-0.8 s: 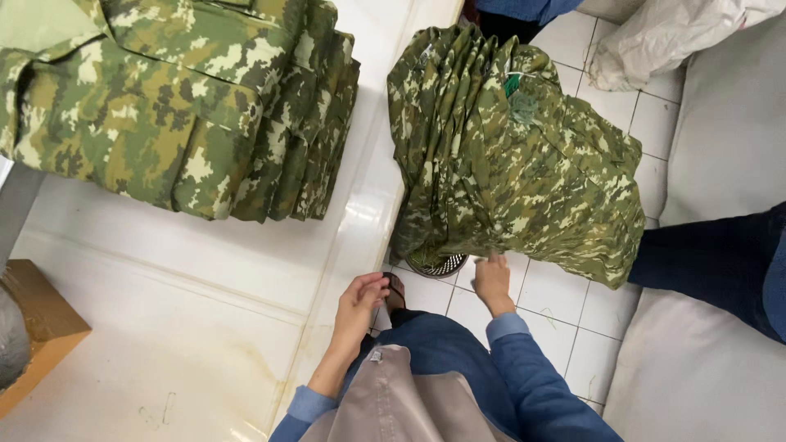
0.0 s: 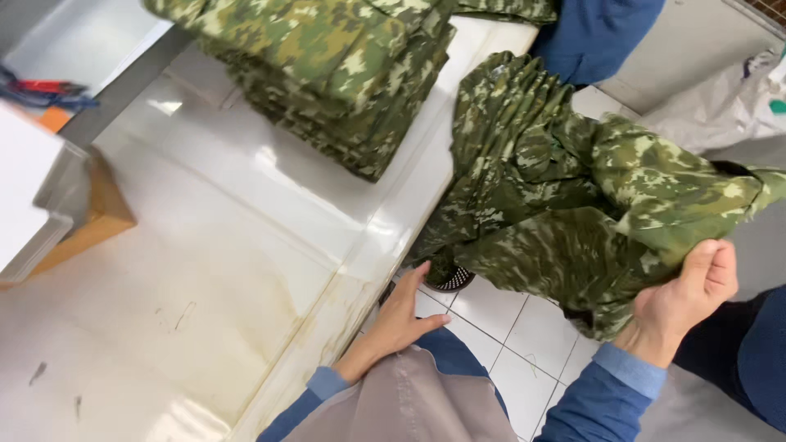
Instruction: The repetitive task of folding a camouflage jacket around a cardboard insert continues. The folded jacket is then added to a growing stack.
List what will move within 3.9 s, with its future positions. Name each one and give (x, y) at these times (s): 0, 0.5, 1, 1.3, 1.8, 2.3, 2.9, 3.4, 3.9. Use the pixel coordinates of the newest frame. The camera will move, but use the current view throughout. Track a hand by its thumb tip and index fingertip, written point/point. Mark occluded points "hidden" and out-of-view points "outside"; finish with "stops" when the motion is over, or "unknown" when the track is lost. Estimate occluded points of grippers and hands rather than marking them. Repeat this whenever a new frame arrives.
green camouflage jacket with tags: (620, 227) (216, 370) (213, 374) (215, 356) (197, 367) (199, 350) (193, 366) (170, 367) (193, 353)
left hand: (448, 325)/(428, 270) outside (234, 436)/(209, 410) (234, 427)/(209, 398) (229, 424)/(216, 406) (219, 394)/(215, 378) (224, 404)/(224, 386) (105, 371)/(106, 357) (123, 341)/(107, 337)
right hand: (703, 250)/(687, 279) (217, 430)/(208, 398) (240, 357)/(244, 347) (246, 344)/(246, 338) (199, 399)/(200, 359) (226, 355)/(212, 347) (145, 353)/(145, 337) (125, 337)/(128, 334) (124, 325)/(123, 322)

